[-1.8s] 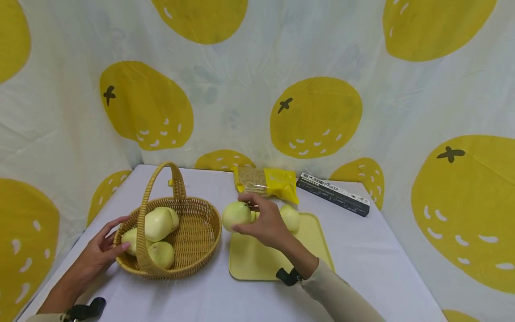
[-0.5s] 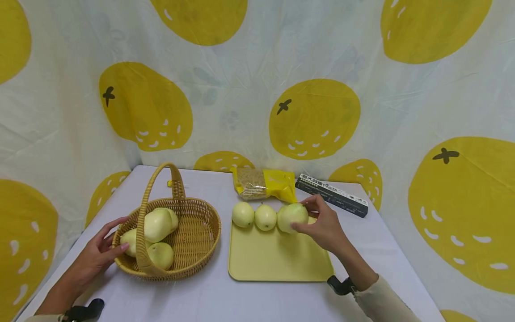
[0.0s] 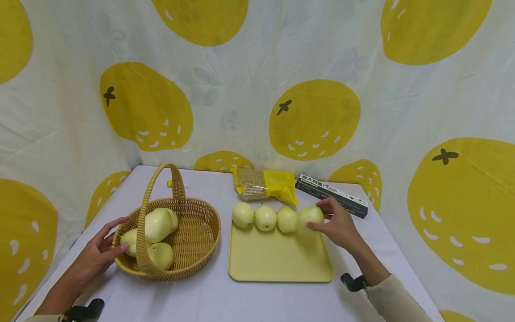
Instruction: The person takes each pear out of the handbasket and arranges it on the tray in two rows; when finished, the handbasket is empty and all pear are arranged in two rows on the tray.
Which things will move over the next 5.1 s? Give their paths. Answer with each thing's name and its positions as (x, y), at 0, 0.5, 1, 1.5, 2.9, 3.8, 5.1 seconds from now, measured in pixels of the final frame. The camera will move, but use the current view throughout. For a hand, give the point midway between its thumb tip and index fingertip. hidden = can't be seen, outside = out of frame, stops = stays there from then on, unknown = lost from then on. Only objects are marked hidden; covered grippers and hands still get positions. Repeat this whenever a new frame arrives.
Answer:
right hand: (318, 214) (319, 217) (314, 214) (314, 215) (313, 197) (272, 191) (212, 204)

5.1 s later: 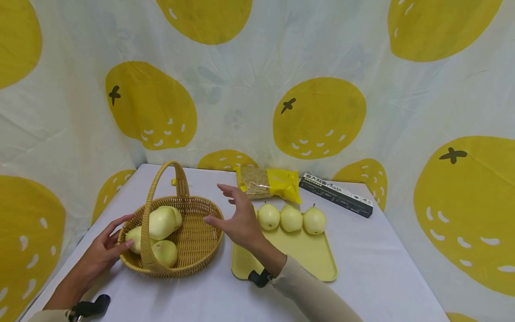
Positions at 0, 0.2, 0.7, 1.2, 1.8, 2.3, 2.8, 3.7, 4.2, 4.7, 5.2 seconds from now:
pale yellow pear: (162, 223) (162, 223) (162, 223) (162, 223) (163, 223) (164, 223) (171, 219) (197, 216) (217, 221) (234, 229) (246, 241)
right hand: (215, 202) (206, 205) (184, 211) (170, 214) (161, 220) (163, 223) (170, 219) (196, 216) (218, 221) (237, 229) (249, 242)

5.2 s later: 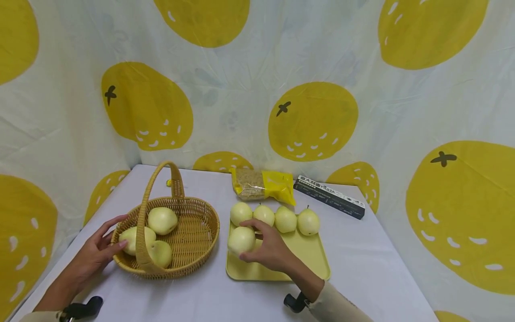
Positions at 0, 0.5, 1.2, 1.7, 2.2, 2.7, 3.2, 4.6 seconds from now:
right hand: (244, 242) (244, 249) (243, 245) (244, 245) (245, 243) (237, 231) (211, 229) (162, 247)

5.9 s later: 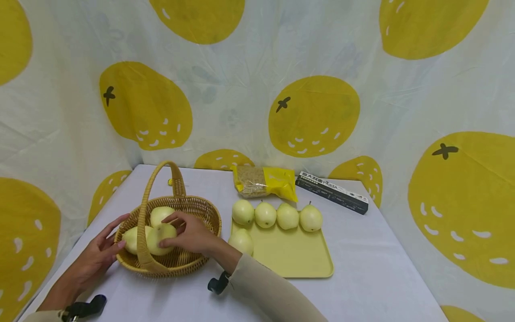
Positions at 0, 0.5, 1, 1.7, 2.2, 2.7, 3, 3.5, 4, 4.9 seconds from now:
pale yellow pear: (162, 239) (167, 231) (186, 228) (221, 223) (240, 221) (257, 226) (263, 234) (265, 247) stops
right hand: (164, 236) (169, 228) (189, 224) (227, 219) (246, 218) (263, 222) (270, 228) (271, 241) (273, 240) (276, 242)

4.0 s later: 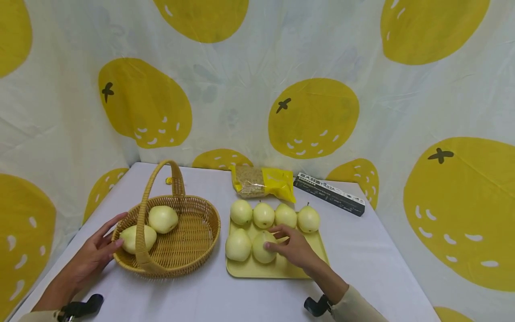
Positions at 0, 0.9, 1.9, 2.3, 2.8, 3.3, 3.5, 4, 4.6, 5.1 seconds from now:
right hand: (271, 240) (274, 242) (269, 240) (270, 242) (271, 240) (273, 233) (272, 226) (256, 218) (224, 215) (196, 217)

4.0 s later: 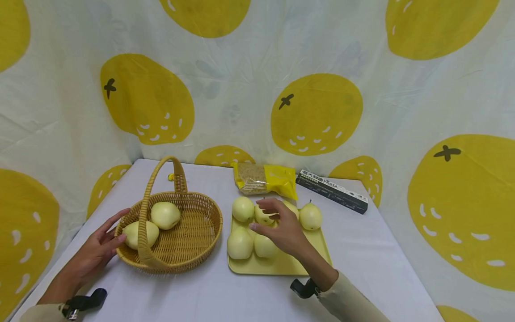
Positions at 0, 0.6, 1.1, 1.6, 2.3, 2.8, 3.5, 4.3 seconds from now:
right hand: (258, 215) (225, 212) (198, 214) (179, 213) (167, 210) (164, 210) (169, 216) (173, 212)

